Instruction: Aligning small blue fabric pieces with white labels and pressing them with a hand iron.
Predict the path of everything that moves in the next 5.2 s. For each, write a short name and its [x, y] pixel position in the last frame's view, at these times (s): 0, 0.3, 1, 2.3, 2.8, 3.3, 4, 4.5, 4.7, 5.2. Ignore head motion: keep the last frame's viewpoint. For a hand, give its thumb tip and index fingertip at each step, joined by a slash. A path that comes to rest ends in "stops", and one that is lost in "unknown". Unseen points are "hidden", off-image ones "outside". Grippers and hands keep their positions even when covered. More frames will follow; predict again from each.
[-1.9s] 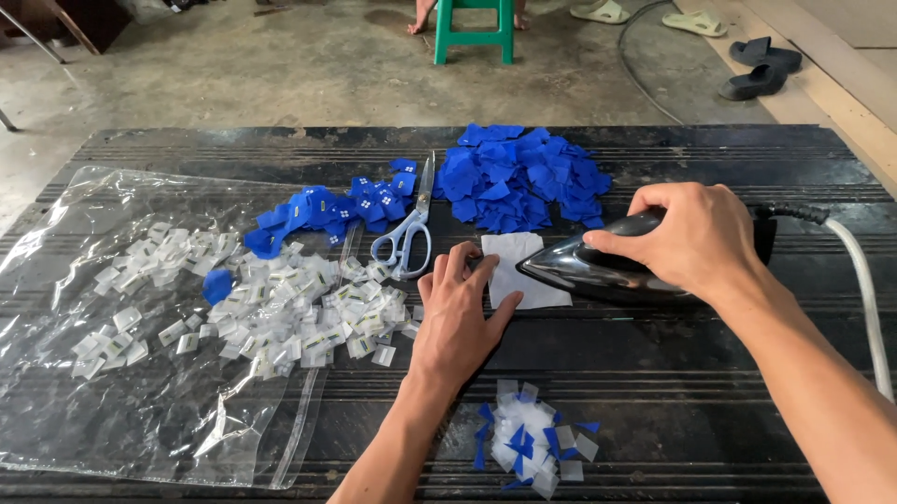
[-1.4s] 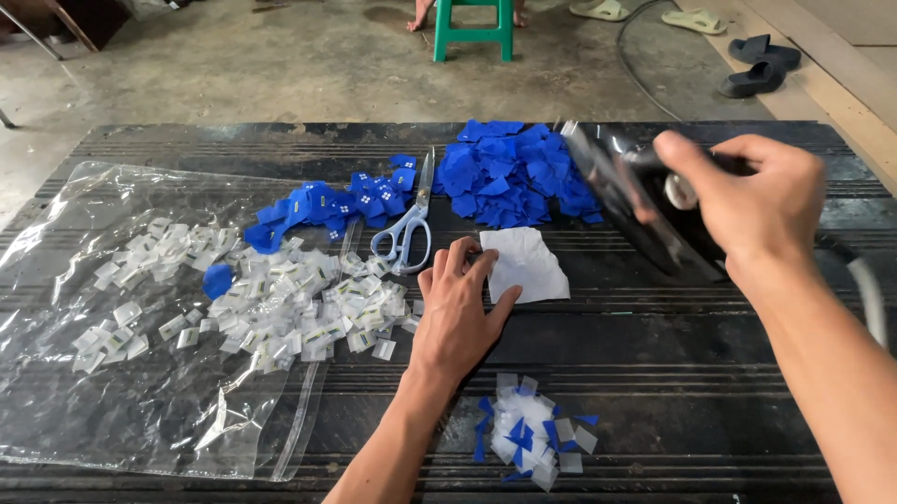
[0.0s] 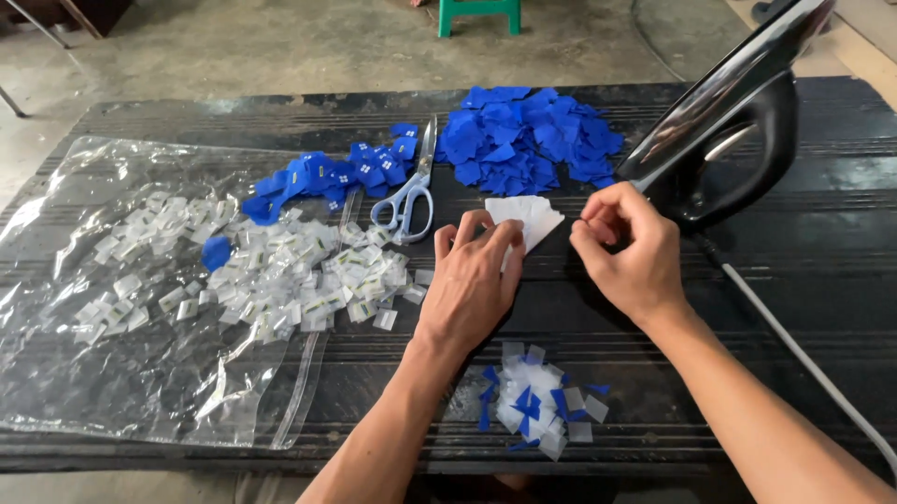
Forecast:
white pressing sheet: [524, 221] [519, 217] [478, 224] [440, 217] stops
left hand: [521, 252]/[521, 244] [510, 238]/[511, 243] [494, 241]/[479, 232] [528, 246]/[511, 226] [523, 251]/[515, 239] [521, 238]/[514, 201] stops
right hand: [579, 224]/[588, 221] [543, 245]/[537, 231] [535, 254]/[537, 252] [540, 244]/[540, 216] [535, 242]/[535, 220] [543, 244]/[538, 218] [529, 235]/[541, 225] [535, 232]/[541, 224] [534, 233]/[540, 223] [532, 230]/[540, 215]

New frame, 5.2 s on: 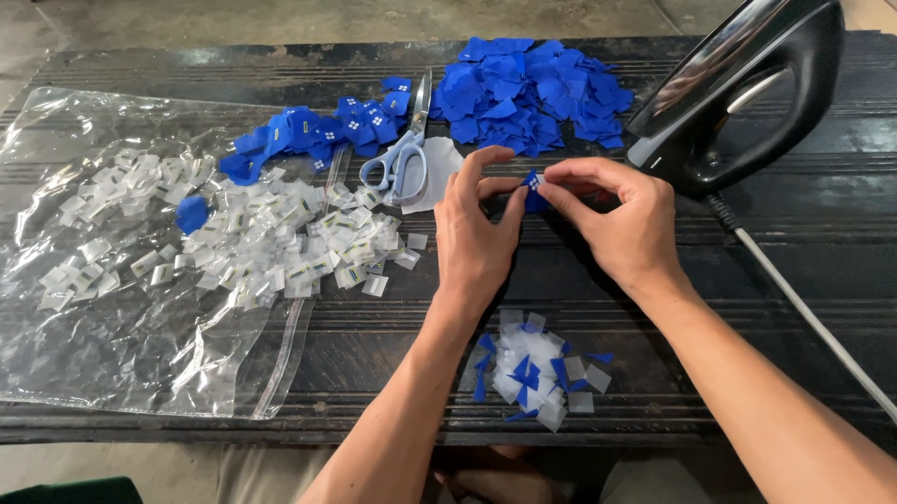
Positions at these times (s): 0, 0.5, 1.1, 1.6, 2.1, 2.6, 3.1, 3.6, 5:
blue fabric piece with white logo: [534, 189] [512, 179] [510, 180] [519, 183] [524, 186] [398, 120] [382, 116] hidden hidden
clear label backing film: [538, 179] [532, 220] [540, 347] hidden hidden hidden hidden hidden hidden
left hand: [523, 194]/[512, 157] [499, 180]/[491, 163] [498, 178]/[490, 168] [509, 183]/[499, 173] [515, 181]/[500, 168] [403, 104]/[405, 96] [392, 111]/[397, 93] [497, 175]/[502, 136] [486, 187]/[493, 187]
right hand: [534, 188]/[543, 172] [535, 220]/[524, 208] [541, 355]/[526, 333] [527, 174]/[541, 136] [548, 165]/[543, 147] [553, 159]/[525, 165] [538, 179]/[522, 175] [529, 186]/[526, 149] [520, 190]/[527, 171]

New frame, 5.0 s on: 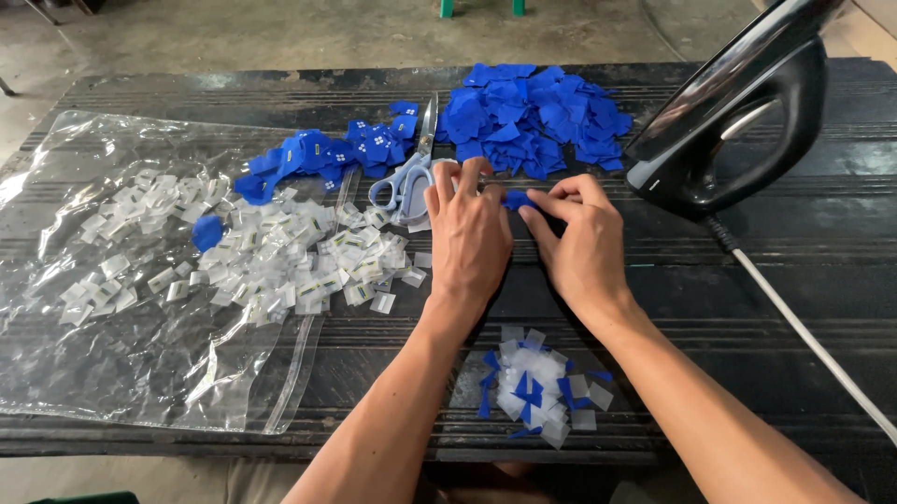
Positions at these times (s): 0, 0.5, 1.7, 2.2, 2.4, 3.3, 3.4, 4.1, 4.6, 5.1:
bunch of blue fabric scraps: hidden hidden [542, 224] [528, 208] [535, 218] [534, 225] [533, 224] [532, 228] [527, 222] [524, 214]
left hand: [492, 209]/[498, 208] [507, 206]/[521, 180] [524, 213]/[512, 207] [519, 191]/[512, 198] [528, 194]/[519, 199] [493, 169]/[491, 176] [496, 169]/[492, 178] stops
right hand: [524, 211]/[531, 193] [547, 207]/[543, 194] [560, 206]/[553, 202] [534, 223]/[552, 194] [534, 219]/[548, 194] [548, 206]/[547, 202] [542, 208]/[543, 202] [542, 218]/[533, 210] [535, 234]/[536, 205] [518, 225]/[529, 200]

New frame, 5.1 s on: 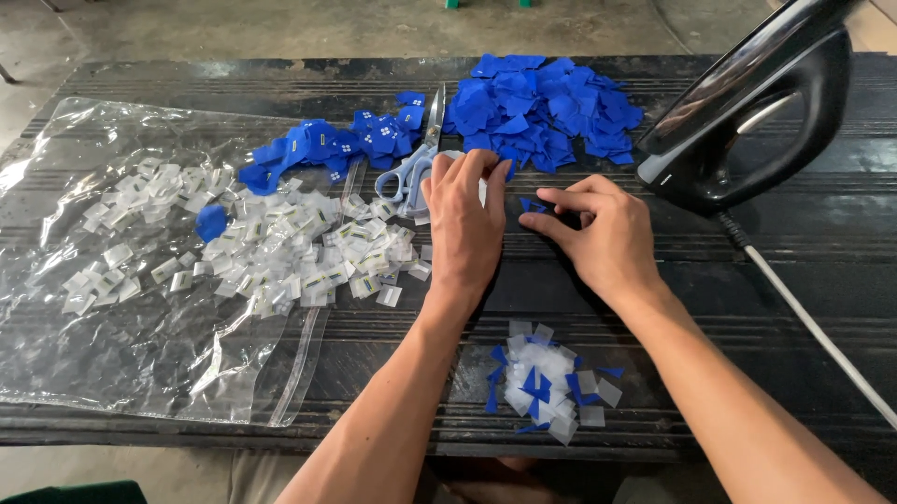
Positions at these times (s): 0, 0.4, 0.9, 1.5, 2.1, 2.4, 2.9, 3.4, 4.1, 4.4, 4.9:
plain blue fabric piece: hidden hidden [513, 177] [514, 174] [537, 173] [540, 179] [543, 201] [543, 212] stops
bunch of blue fabric scraps: [533, 207] [534, 195] [546, 289] [589, 402] stops
left hand: [507, 163]/[500, 175] [506, 161]/[501, 177] [513, 164]/[509, 177] [514, 171]/[510, 179] [531, 185]/[530, 172] [526, 185]/[528, 176] [531, 189]/[537, 173] [530, 213]/[532, 207] [528, 202]/[530, 196] [526, 202]/[527, 197] [456, 226]/[447, 208]
right hand: [527, 218]/[539, 193] [539, 205]/[545, 201] [554, 301]/[549, 291] [558, 301]/[554, 303] [540, 197]/[547, 167] [547, 197]/[553, 174] [558, 195]/[547, 177] [556, 204]/[553, 185] [571, 199]/[560, 187] [569, 205]/[554, 193] [573, 208]/[553, 197]

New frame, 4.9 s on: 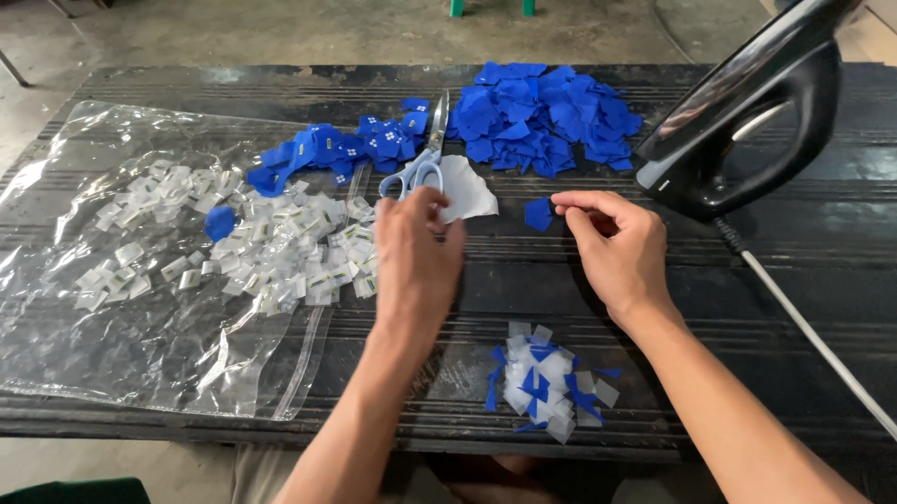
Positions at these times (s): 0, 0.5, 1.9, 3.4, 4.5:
left hand: [456, 228]/[448, 212] [407, 244]/[398, 247] [389, 256]/[372, 212] [361, 222]/[369, 211] [529, 214]/[533, 204]

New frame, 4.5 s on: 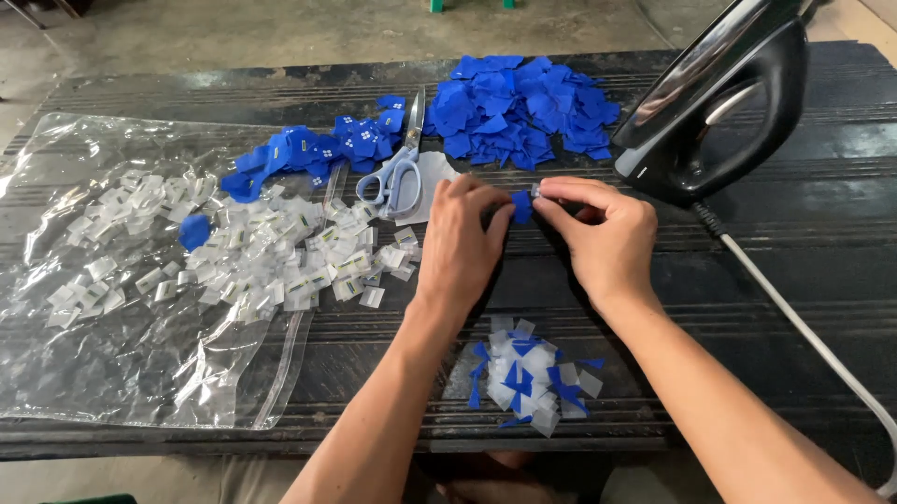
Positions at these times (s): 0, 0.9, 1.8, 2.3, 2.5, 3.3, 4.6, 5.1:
clear label with white logo: [537, 190] [516, 204] stops
right hand: [535, 203]/[539, 190] [516, 209]/[519, 193] [521, 212]/[524, 185] [522, 204]/[520, 183] [526, 206]/[523, 184] [527, 201]/[518, 186] [518, 208]/[514, 174] [527, 199]/[530, 179]

